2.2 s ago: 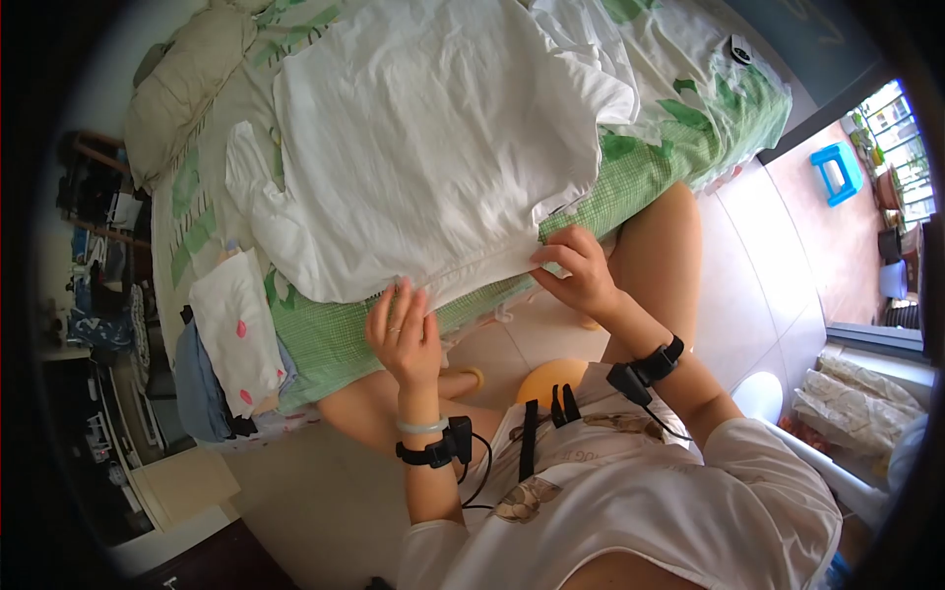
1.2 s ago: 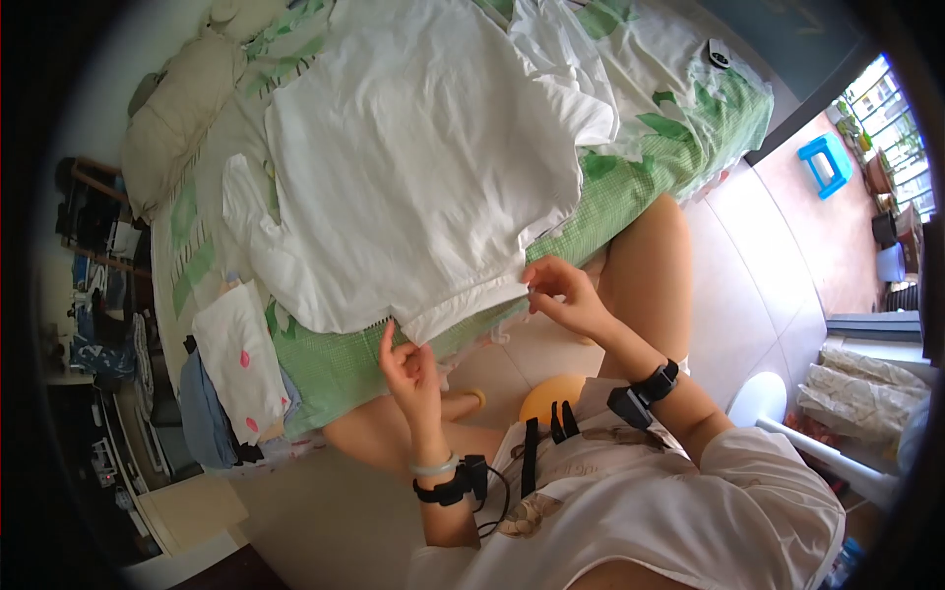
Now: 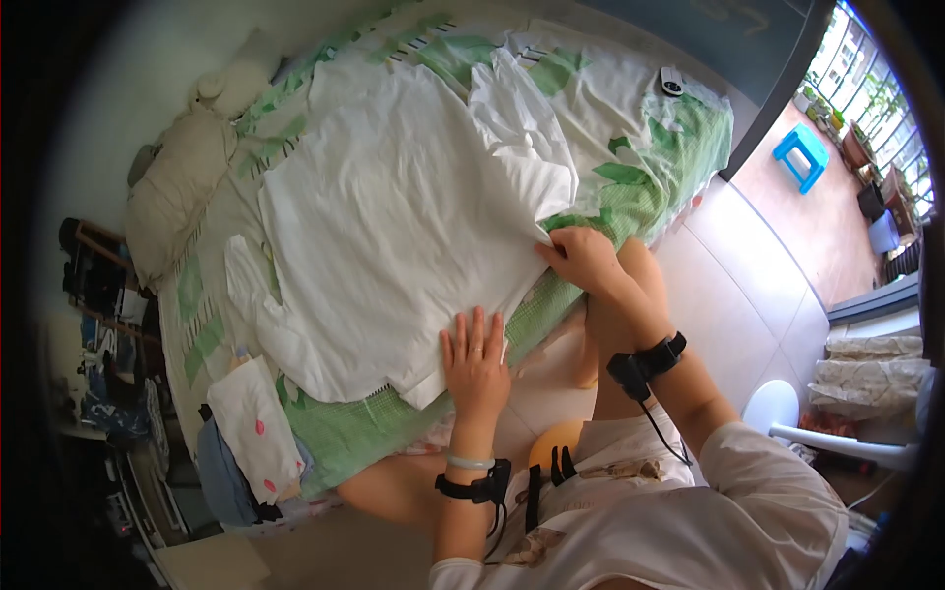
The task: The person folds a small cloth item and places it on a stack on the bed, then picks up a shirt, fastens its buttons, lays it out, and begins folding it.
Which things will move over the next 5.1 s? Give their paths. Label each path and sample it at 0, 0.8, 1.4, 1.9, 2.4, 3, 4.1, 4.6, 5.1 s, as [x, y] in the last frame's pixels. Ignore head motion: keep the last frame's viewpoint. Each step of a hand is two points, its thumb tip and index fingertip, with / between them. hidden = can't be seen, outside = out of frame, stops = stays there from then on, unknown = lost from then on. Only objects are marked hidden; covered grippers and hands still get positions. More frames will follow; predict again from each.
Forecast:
white long-sleeved shirt: [402, 229] [385, 222] [394, 219] [395, 214] [397, 212] [377, 222] [365, 227] stops
left hand: [501, 347]/[496, 316] [524, 336]/[510, 293] [523, 339]/[514, 293] [526, 340]/[514, 292] [524, 342]/[514, 293] [521, 341]/[515, 292] [439, 357]/[397, 341] [431, 362]/[435, 363] [433, 349]/[440, 353]
right hand: [539, 248]/[562, 253] [547, 199]/[536, 210] [565, 137]/[550, 146] [608, 98]/[578, 93] [613, 34]/[595, 32] [665, 24]/[654, 25] [492, 240]/[483, 242] [446, 323]/[435, 308] [450, 319]/[453, 306]

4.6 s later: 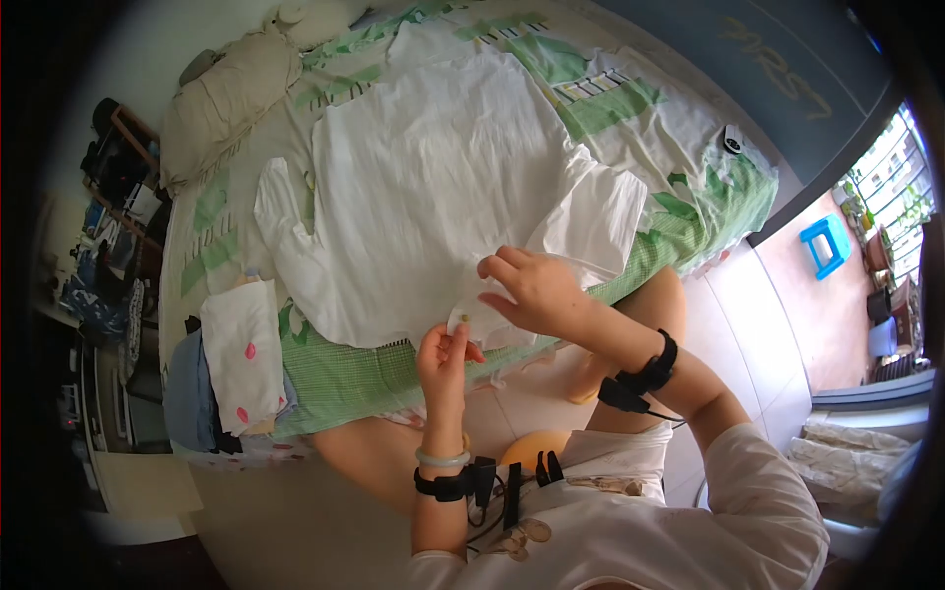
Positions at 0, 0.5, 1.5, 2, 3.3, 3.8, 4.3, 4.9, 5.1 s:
left hand: [463, 326]/[465, 329] [468, 314]/[472, 321] [475, 301]/[476, 304] [480, 301]/[481, 304] [484, 306]/[483, 302] [483, 306]/[478, 301] [473, 298]/[460, 282] [477, 309]/[476, 297] [477, 313]/[473, 303]
right hand: [493, 290]/[489, 272] [490, 291]/[496, 280] [487, 295]/[486, 288] [493, 286]/[487, 284] [494, 294]/[494, 287] [495, 297]/[496, 295] [493, 304]/[492, 295] stops

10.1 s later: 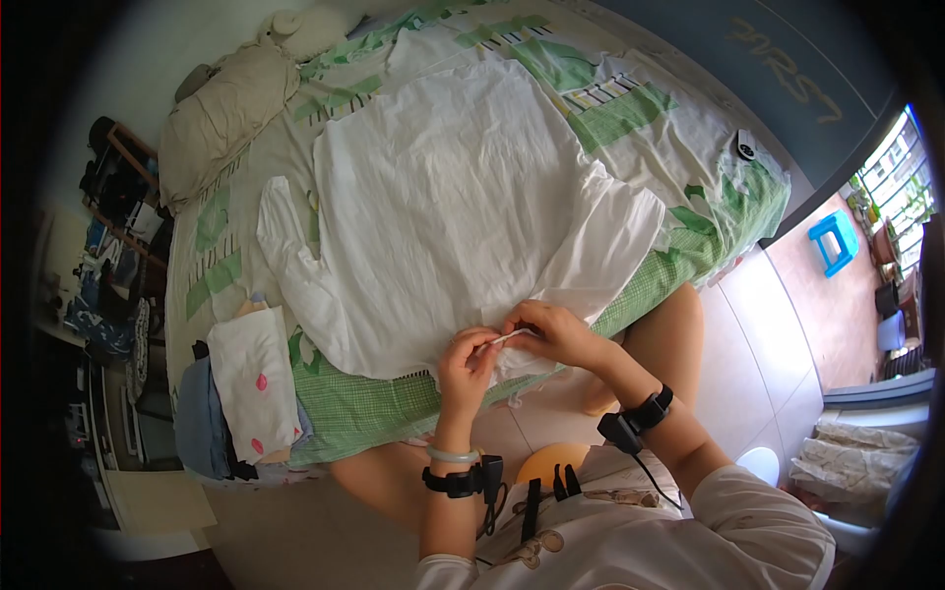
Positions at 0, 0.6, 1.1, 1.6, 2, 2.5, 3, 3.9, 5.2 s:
white long-sleeved shirt: [444, 206] [445, 206] [445, 205] [447, 207] [450, 212] [455, 228] [455, 228] [455, 228] [451, 212]
left hand: [496, 345]/[494, 337] [500, 343]/[494, 333] [487, 343]/[485, 327] [471, 335]/[464, 313] [473, 335]/[465, 315] [405, 351]/[400, 339] [407, 355]/[408, 345] [421, 364]/[424, 352] [275, 248]/[280, 246]
right hand: [514, 345]/[513, 329] [513, 342]/[514, 332] [508, 350]/[508, 329] [630, 206]/[623, 185] [728, 168]/[728, 153] [559, 464]/[553, 455] [565, 423]/[557, 451] [681, 456]/[676, 469] [778, 234]/[772, 227]

